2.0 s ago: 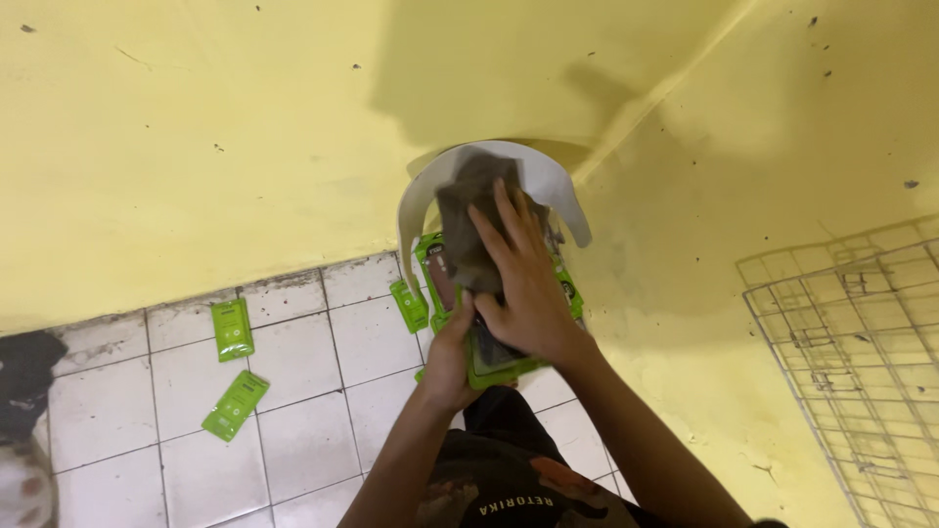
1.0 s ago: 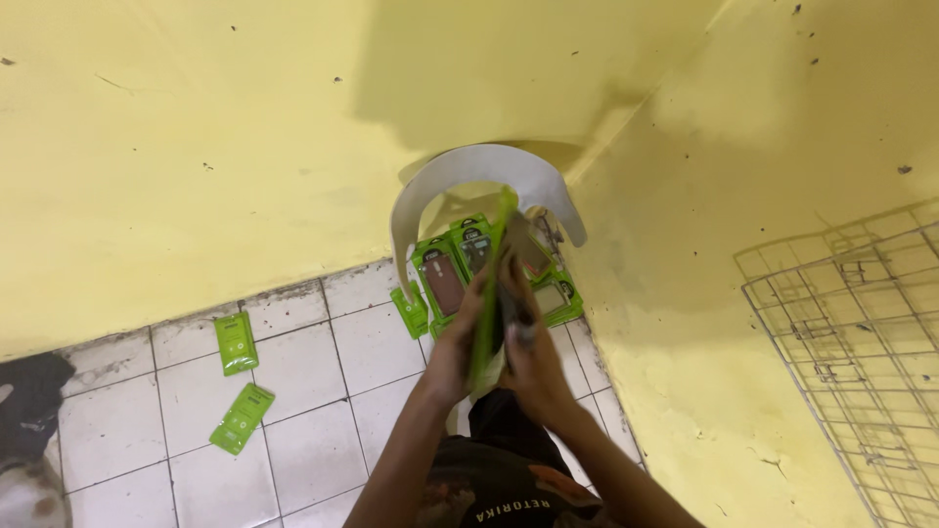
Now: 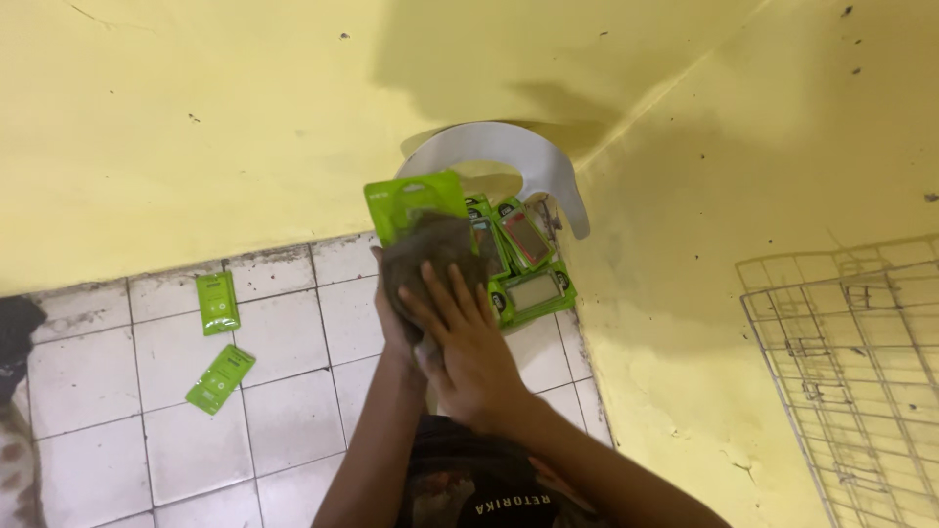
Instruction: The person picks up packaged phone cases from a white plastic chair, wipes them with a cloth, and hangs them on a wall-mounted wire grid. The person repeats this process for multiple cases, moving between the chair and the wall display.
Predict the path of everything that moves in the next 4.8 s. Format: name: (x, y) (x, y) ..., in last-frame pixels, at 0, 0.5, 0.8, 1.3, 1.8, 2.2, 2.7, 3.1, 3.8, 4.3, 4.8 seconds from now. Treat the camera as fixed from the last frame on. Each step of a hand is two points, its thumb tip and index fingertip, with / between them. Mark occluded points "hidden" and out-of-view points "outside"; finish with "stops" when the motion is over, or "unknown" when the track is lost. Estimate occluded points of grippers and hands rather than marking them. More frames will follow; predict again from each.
gray-brown wiping cloth: (431, 264) (504, 281) (523, 230) (492, 258) stops
black phone case in green package: (420, 235) (415, 239) (446, 280) (452, 307) (406, 367) (261, 496) outside outside outside hidden hidden
left hand: (371, 248)/(430, 216) (372, 231)/(406, 216) (413, 271)/(438, 263) (420, 299)/(447, 292) (372, 362)/(361, 335) outside/(240, 516) outside outside outside unknown
right hand: (419, 339)/(403, 281) (529, 265)/(523, 273) (509, 239)/(513, 230) (480, 305)/(482, 291) (415, 353)/(409, 346) (281, 462)/(266, 458) outside outside outside unknown

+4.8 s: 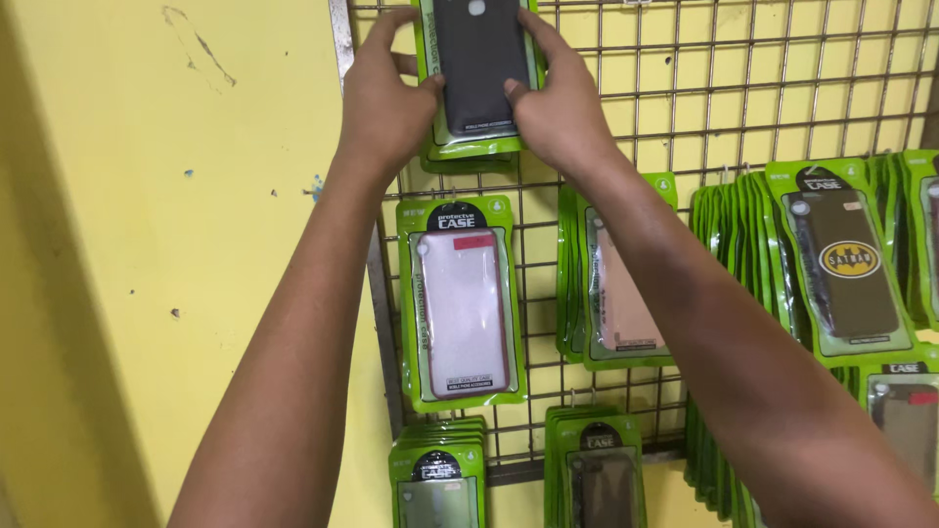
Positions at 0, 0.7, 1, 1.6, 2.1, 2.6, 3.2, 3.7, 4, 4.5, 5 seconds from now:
black phone case in green package: (478, 51) (473, 55) (450, 23) (460, 58) (456, 60) (395, 124) hidden hidden hidden hidden hidden
left hand: (437, 84)/(410, 15) (443, 106)/(429, 47) (417, 74)/(402, 20) (442, 139)/(427, 76) (446, 148)/(424, 84) (471, 233)/(451, 183) outside outside outside outside outside
right hand: (512, 84)/(530, 9) (505, 97)/(521, 20) (485, 72)/outside (496, 134)/(502, 57) (497, 134)/(500, 60) (550, 251)/(548, 194) outside outside outside outside outside

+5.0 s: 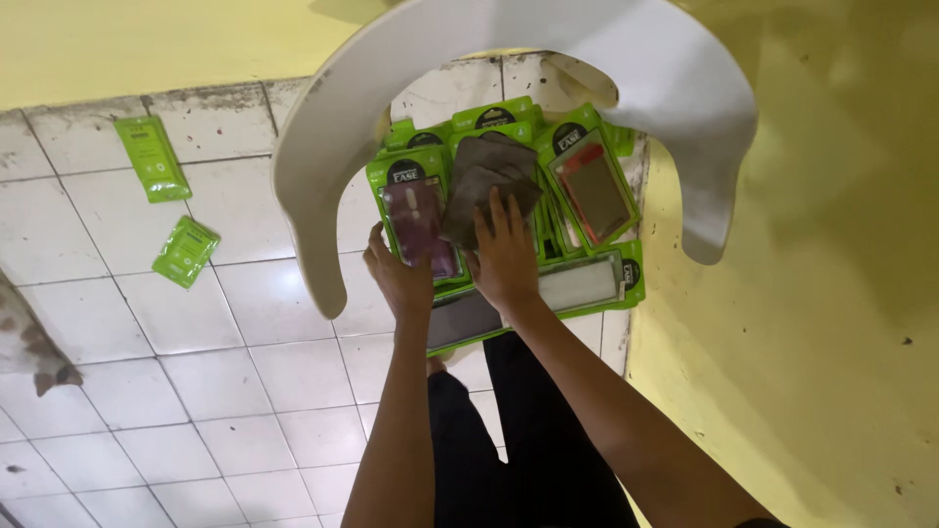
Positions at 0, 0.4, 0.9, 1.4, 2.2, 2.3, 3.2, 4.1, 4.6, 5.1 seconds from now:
gray-brown wiping cloth: (489, 183) (498, 180) (495, 172) (588, 418) outside outside hidden hidden hidden outside
maroon phone case in green package: (418, 220) (425, 220) (427, 227) (480, 352) outside outside outside outside outside (366, 473)
left hand: (425, 254)/(380, 223) (424, 248)/(380, 227) (427, 252)/(389, 229) (443, 409)/(427, 327) unknown
right hand: (474, 251)/(477, 211) (487, 241)/(481, 216) (494, 226)/(489, 209) outside/(597, 485) unknown

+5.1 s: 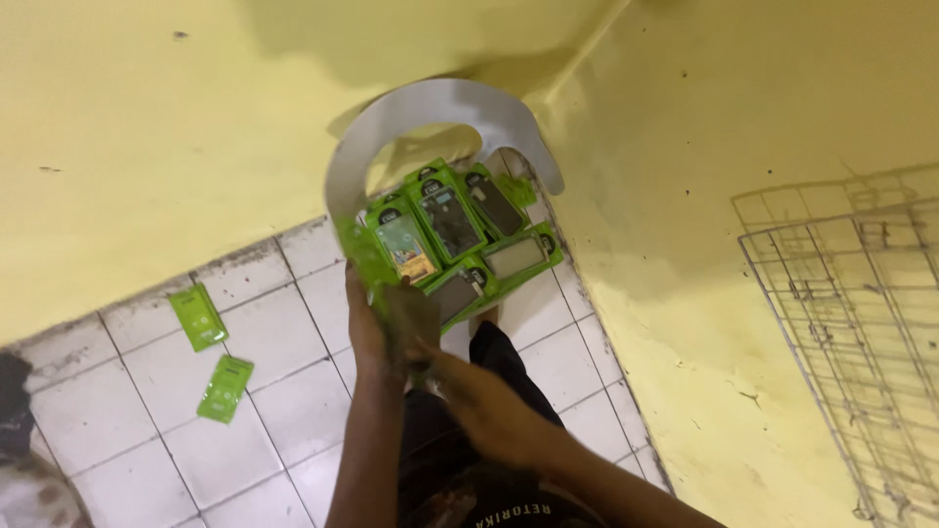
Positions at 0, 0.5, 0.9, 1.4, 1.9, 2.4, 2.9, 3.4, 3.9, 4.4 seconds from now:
gray-brown wiping cloth: (411, 326) (476, 211) (438, 221) (423, 219) stops
maroon phone case in green package: (376, 276) (452, 290) (446, 294) (450, 310) (421, 385) outside outside outside hidden hidden
left hand: (356, 278)/(379, 258) (436, 276)/(421, 274) (434, 285)/(425, 287) (429, 299)/(421, 300) (395, 400)/(389, 381) outside outside outside unknown
right hand: (439, 389)/(421, 348) (473, 239)/(470, 236) (466, 230)/(468, 219) (478, 252)/(476, 255) (427, 365)/(422, 355) outside outside outside outside unknown

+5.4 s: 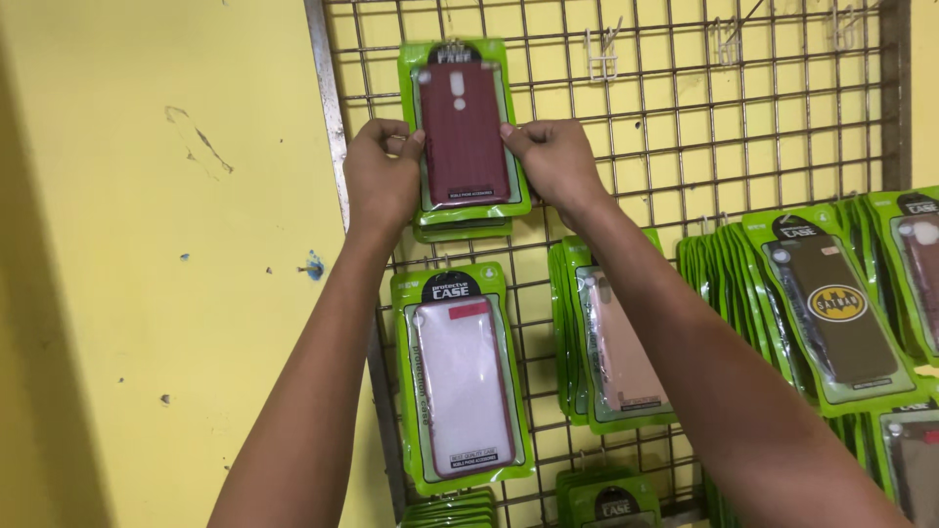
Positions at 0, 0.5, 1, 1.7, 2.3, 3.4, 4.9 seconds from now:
maroon phone case in green package: (462, 129) (457, 159) hidden hidden hidden hidden hidden
left hand: (419, 137)/(408, 136) (421, 181)/(381, 181) unknown
right hand: (503, 127)/(506, 164) (503, 176)/(527, 197) (675, 209)/(658, 230) outside outside outside outside

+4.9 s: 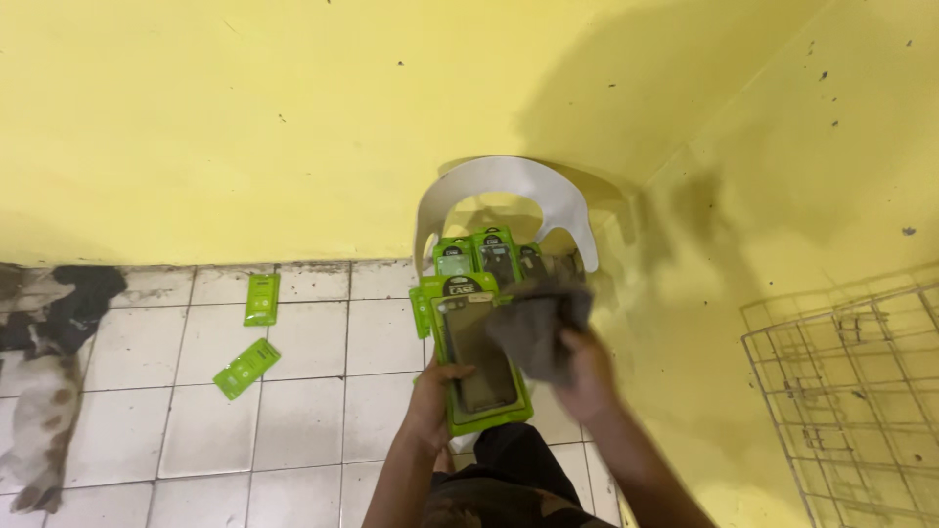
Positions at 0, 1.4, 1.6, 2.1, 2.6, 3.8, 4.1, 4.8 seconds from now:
gray-brown wiping cloth: (537, 326) (498, 307) (512, 312) (406, 326) (422, 379) (499, 326) (501, 317) (485, 325)
smoky gray phone case in green package: (477, 353) (455, 369) (442, 363) (415, 340) (416, 317) (486, 325) (466, 331) (465, 358)
left hand: (465, 367)/(468, 344) (440, 333)/(469, 307) (415, 338)/(447, 311) (363, 327)/(423, 286) (431, 313)/(401, 281) (462, 329)/(457, 315) (450, 337)/(446, 332) (451, 360)/(448, 356)
right hand: (561, 335)/(549, 318) (481, 354)/(479, 321) (517, 327)/(509, 308) (424, 377)/(402, 323) (445, 424)/(449, 341) (526, 329)/(508, 309) (517, 316)/(509, 306) (505, 337)/(500, 315)

